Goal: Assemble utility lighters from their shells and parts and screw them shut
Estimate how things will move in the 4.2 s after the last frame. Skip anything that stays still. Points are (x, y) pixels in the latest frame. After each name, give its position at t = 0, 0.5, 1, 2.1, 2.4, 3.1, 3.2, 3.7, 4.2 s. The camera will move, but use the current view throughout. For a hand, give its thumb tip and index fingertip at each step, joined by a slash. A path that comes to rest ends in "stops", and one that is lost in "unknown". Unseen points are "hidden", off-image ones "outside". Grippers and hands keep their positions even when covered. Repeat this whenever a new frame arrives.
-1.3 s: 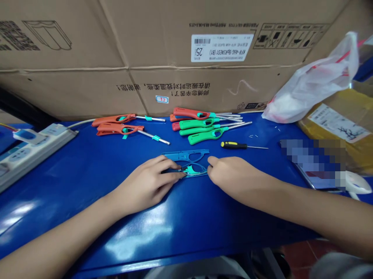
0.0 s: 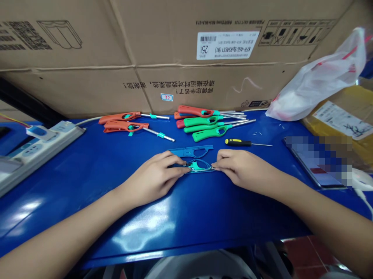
right hand: (219, 166)/(212, 170) (212, 168)/(221, 172) (211, 173)/(215, 172) (211, 171)/(208, 176) (211, 172)/(208, 179) (217, 170)/(210, 173) (218, 169)/(212, 174) (214, 171)/(211, 175) (214, 171)/(210, 174)

